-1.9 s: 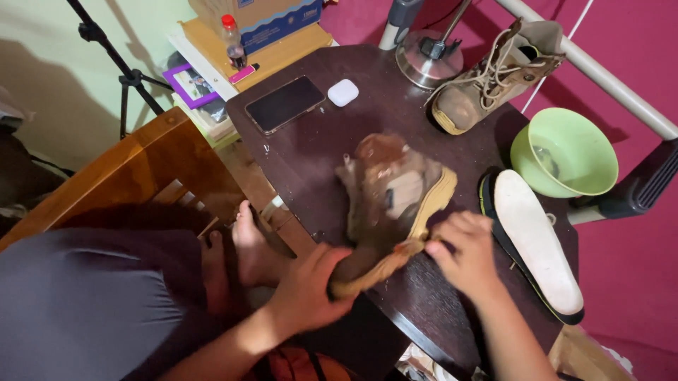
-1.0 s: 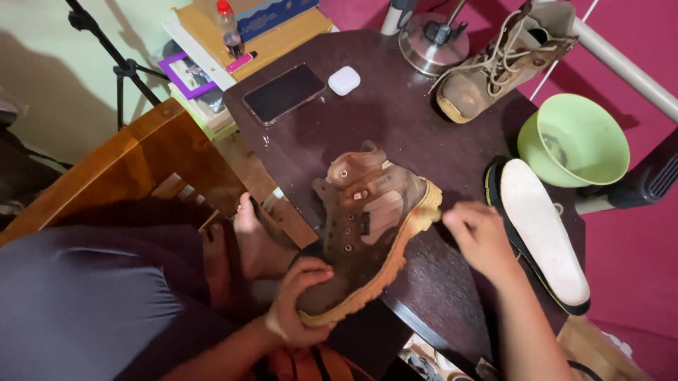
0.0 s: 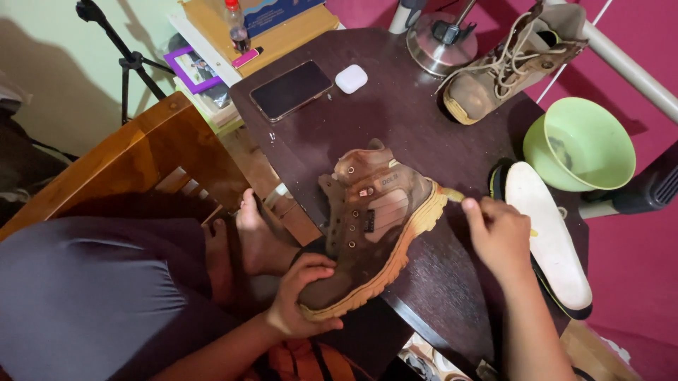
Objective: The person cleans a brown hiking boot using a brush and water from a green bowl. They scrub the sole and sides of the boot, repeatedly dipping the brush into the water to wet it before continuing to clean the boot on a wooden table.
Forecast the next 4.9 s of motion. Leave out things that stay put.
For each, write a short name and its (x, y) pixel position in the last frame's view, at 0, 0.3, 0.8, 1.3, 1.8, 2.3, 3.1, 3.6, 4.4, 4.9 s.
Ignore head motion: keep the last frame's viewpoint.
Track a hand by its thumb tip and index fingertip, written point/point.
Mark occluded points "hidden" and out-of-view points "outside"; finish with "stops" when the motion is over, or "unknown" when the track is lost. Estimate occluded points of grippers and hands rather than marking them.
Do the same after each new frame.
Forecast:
yellow toothbrush: (475, 204) (475, 204) (433, 247) (450, 237) (473, 212) (479, 201) (465, 221) (415, 270) (436, 257) (460, 233)
right hand: (468, 201)/(487, 230) (468, 202)/(485, 228) (426, 244)/(428, 263) (431, 243)/(447, 252) (464, 209)/(473, 224) (472, 197)/(483, 223) (449, 210)/(451, 232) (392, 288)/(420, 279) (411, 270)/(440, 265) (437, 238)/(452, 241)

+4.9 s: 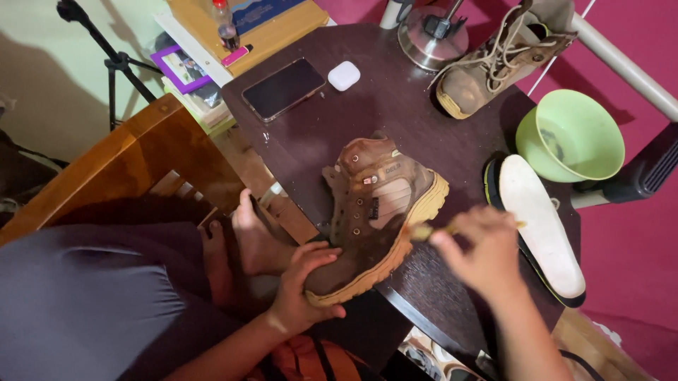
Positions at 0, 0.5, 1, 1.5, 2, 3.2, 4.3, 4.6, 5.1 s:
unlaced brown hiking boot: (376, 216) (420, 187) (417, 185) (413, 186) (406, 189) (416, 192) (418, 187) (411, 185) (399, 194)
yellow toothbrush: (458, 230) (451, 240) (466, 246) (456, 247) (454, 233) (477, 229) (457, 234) (458, 232) (478, 206)
left hand: (344, 315)/(334, 259) (397, 272)/(375, 224) (384, 270)/(372, 221) (384, 277)/(372, 224) (372, 285)/(361, 235) (255, 195)/(250, 198) (417, 308)/(417, 271) (412, 294)/(429, 234) (361, 277)/(399, 235)
right hand: (435, 236)/(450, 238) (423, 255)/(444, 238) (430, 257)/(461, 255) (416, 258)/(448, 257) (433, 244)/(450, 241) (450, 234)/(468, 231) (447, 240)/(457, 236) (443, 240)/(454, 237) (467, 205)/(475, 219)

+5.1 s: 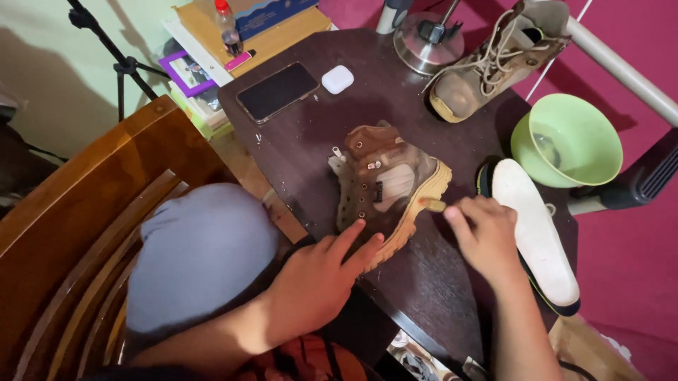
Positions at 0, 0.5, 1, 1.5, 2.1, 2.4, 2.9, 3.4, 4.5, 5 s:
yellow toothbrush: (461, 212) (432, 249) (441, 234) (460, 200) (455, 201) (452, 210) (446, 214) (449, 225) (455, 206) (448, 221)
left hand: (340, 277)/(378, 237) (337, 295)/(364, 245) (323, 286)/(364, 246) (314, 286)/(361, 249) (313, 285)/(361, 249) (316, 284)/(361, 249) (328, 291)/(360, 249) (317, 289)/(360, 249) (325, 291)/(358, 249) (316, 290)/(360, 250)
right hand: (449, 211)/(458, 224) (420, 248)/(436, 269) (437, 241)/(418, 236) (464, 210)/(457, 195) (459, 212)/(452, 197) (454, 218)/(449, 229) (448, 223)/(439, 214) (447, 234)/(438, 237) (458, 214)/(451, 213) (448, 227)/(445, 243)

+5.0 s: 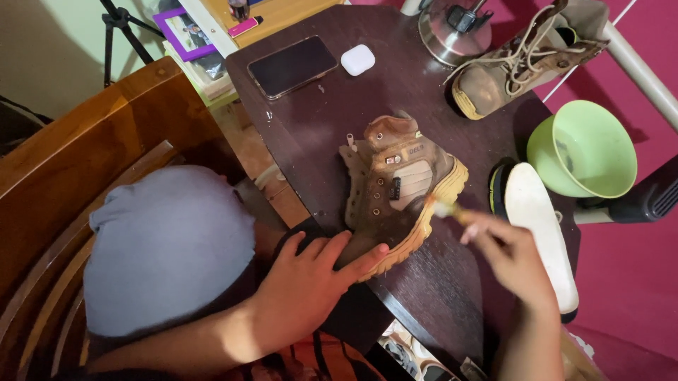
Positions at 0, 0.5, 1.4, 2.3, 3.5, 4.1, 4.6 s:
yellow toothbrush: (471, 221) (479, 208) (423, 256) (421, 267) (399, 288) (426, 276) (433, 266)
left hand: (329, 285)/(382, 247) (328, 287)/(380, 248) (344, 290)/(367, 227) (355, 291)/(369, 242) (345, 280)/(363, 235) stops
right hand: (472, 228)/(466, 244) (477, 216)/(470, 204) (446, 269)/(435, 271) (444, 275)/(430, 274) (421, 297)/(404, 287) (453, 290)/(438, 284) (449, 276)/(442, 280)

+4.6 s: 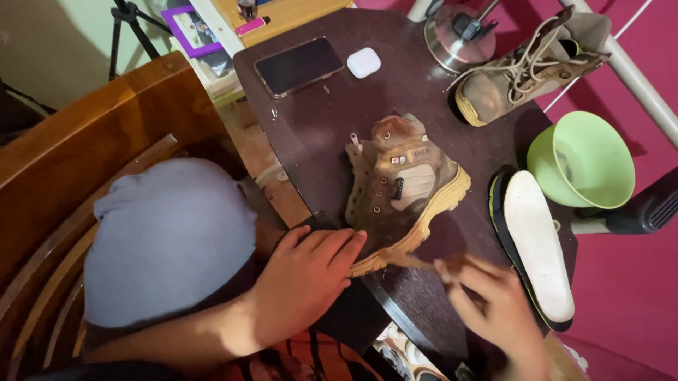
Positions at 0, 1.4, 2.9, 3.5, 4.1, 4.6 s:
yellow toothbrush: (434, 269) (450, 248) (483, 209) (484, 204) (483, 217) (474, 225)
left hand: (345, 283)/(362, 235) (328, 266)/(355, 227) stops
right hand: (449, 280)/(443, 283) (462, 260)/(456, 261) (491, 220)/(485, 222) (489, 214)/(484, 216) (496, 230)/(487, 228) (483, 236)/(480, 242)

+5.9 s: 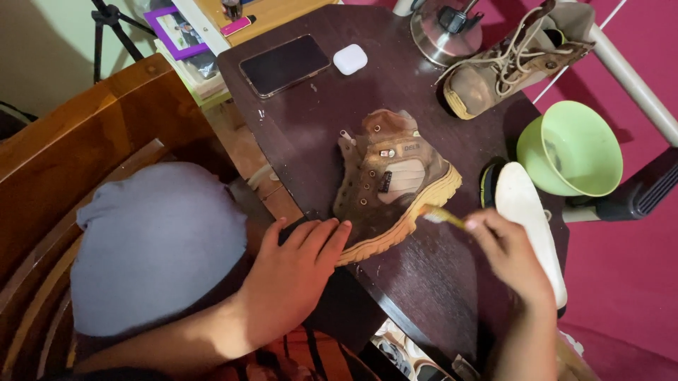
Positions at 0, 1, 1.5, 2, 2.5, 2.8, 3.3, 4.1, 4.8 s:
unlaced brown hiking boot: (388, 187) (388, 188) (398, 187) stops
yellow toothbrush: (462, 224) (458, 221) (421, 262) (458, 233) (448, 249) (441, 247) (402, 274) (403, 285) (459, 232)
left hand: (322, 262)/(345, 224) (319, 264)/(345, 223) (353, 276)/(362, 228) (354, 278)/(363, 230) (347, 276)/(358, 226) stops
right hand: (469, 225)/(464, 230) (464, 219)/(469, 240) (428, 254)/(450, 274) (458, 246)/(456, 231) (461, 260)/(442, 241) (449, 260)/(440, 237) (416, 283)/(402, 269) (408, 294)/(388, 275) (462, 243)/(452, 225)

